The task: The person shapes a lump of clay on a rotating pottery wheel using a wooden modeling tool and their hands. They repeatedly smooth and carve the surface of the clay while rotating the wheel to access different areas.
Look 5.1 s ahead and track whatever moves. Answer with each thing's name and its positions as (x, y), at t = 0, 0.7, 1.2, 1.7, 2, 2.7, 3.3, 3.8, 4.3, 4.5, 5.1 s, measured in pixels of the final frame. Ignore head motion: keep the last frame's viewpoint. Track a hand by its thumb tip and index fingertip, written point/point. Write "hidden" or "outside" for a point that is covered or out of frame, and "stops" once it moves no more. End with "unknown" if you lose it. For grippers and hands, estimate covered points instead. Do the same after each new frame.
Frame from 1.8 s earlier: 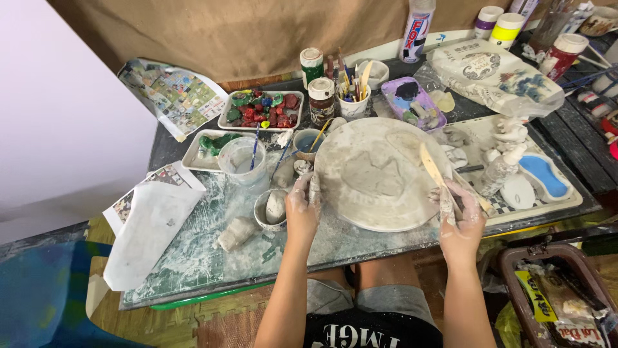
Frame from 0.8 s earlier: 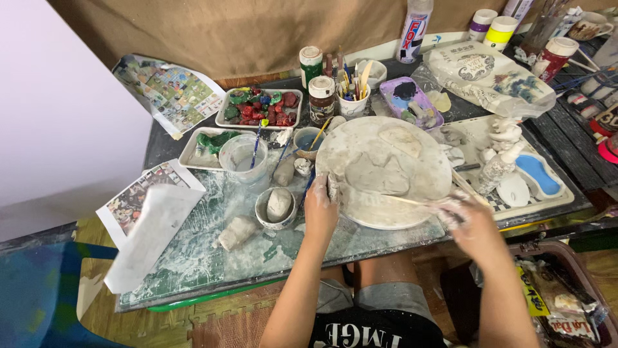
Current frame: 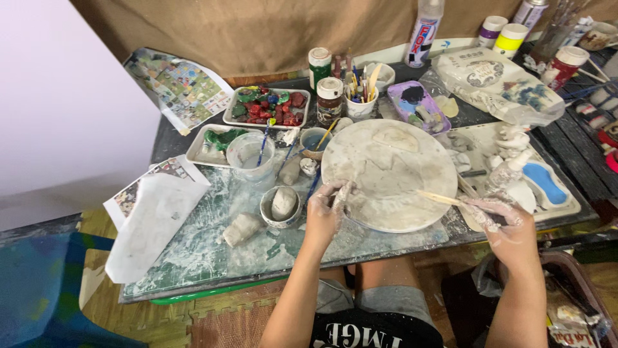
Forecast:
round pottery wheel: (389, 175) (390, 176) (391, 176) (391, 176) (392, 177) (397, 177) (386, 172) (392, 163) (390, 158) stops
flat cat-head-shaped clay slab: (388, 178) (390, 180) (392, 179) (392, 180) (390, 181) (395, 181) (389, 176) (395, 167) (394, 162) stops
wooden modeling tool: (448, 200) (379, 208) (388, 201) (371, 213) (418, 193) (476, 136) (472, 150) (443, 133) (434, 133) (427, 127) (425, 124)
clay-stained sponge: (397, 139) (397, 139) (397, 139) (397, 139) (397, 139) (397, 139) (397, 139) (397, 139) (397, 139) (397, 139) (399, 52)
left hand: (349, 190)/(351, 187) (357, 204)/(353, 201) (355, 200)/(355, 206) (355, 204)/(355, 205) (347, 202)/(353, 204) (347, 172)/(348, 156) (354, 200)/(351, 168) (371, 194)/(368, 161) (373, 191)/(377, 170) (371, 194)/(375, 172) (357, 193)/(364, 142)
right hand: (476, 216)/(471, 201) (409, 221)/(402, 208) (404, 215)/(400, 201) (399, 235)/(391, 216) (428, 219)/(431, 202) (474, 159)/(469, 153) (476, 181)/(478, 162) (457, 177)/(452, 153) (455, 165)/(450, 147) (431, 146)/(426, 119) (405, 139)/(400, 118)

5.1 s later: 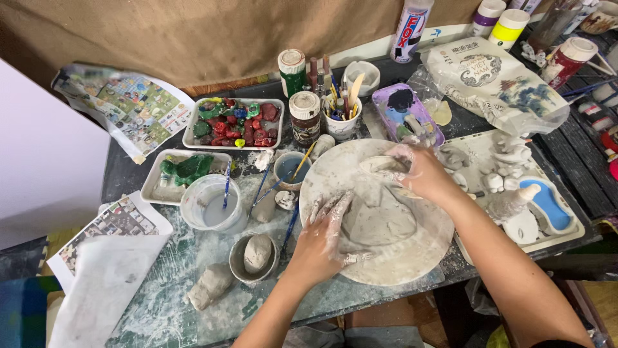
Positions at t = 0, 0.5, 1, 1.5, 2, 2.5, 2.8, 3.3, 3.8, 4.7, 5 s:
clay-stained sponge: (384, 164) (413, 183) (380, 213) (357, 220) (393, 257) (389, 253) (443, 245) (399, 211) (401, 220) (392, 242) (386, 207)
left hand: (341, 254)/(345, 197) (352, 253)/(334, 212) (337, 261)/(313, 231) (331, 249)/(298, 231) (335, 257)/(304, 236) (336, 259)/(307, 231) (336, 250)/(320, 228) (355, 264)/(333, 228) (356, 266)/(335, 229) (345, 268)/(333, 230) (348, 256)/(335, 221)
right hand: (395, 178)/(388, 152) (412, 194)/(409, 174) (390, 239)/(377, 214) (363, 243)/(356, 231) (402, 279)/(401, 270) (409, 268)/(368, 246) (439, 255)/(424, 232) (400, 226)/(387, 207) (409, 243)/(384, 218) (408, 257)/(373, 245) (400, 230)/(405, 232)

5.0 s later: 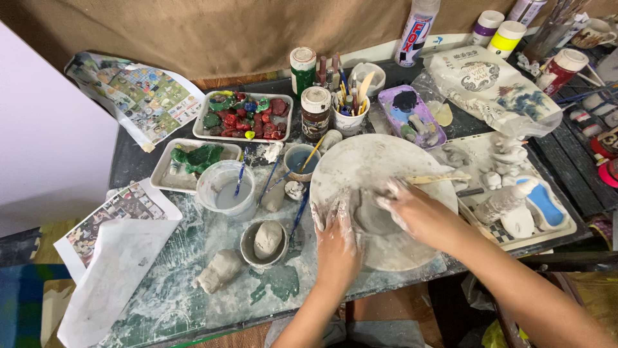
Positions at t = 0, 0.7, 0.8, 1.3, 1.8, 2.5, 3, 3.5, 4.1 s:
clay-stained sponge: (389, 199) (405, 206) (393, 207) (409, 216) (432, 216) (410, 194) (414, 197) (428, 218) (424, 228)
left hand: (354, 242)/(344, 206) (349, 242)/(347, 205) (351, 242)/(345, 205) (349, 241)/(346, 201) (353, 235)/(347, 197) (349, 237)/(346, 199) (350, 238)/(346, 198) (348, 238)/(345, 198) (375, 242)/(354, 209)
right hand: (404, 218)/(408, 221) (422, 222)/(401, 210) (413, 226)/(389, 213) (430, 227)/(388, 220) (466, 227)/(407, 220) (428, 209)/(412, 202) (444, 221)/(430, 208) (444, 249)/(414, 214) (417, 245)/(413, 231)

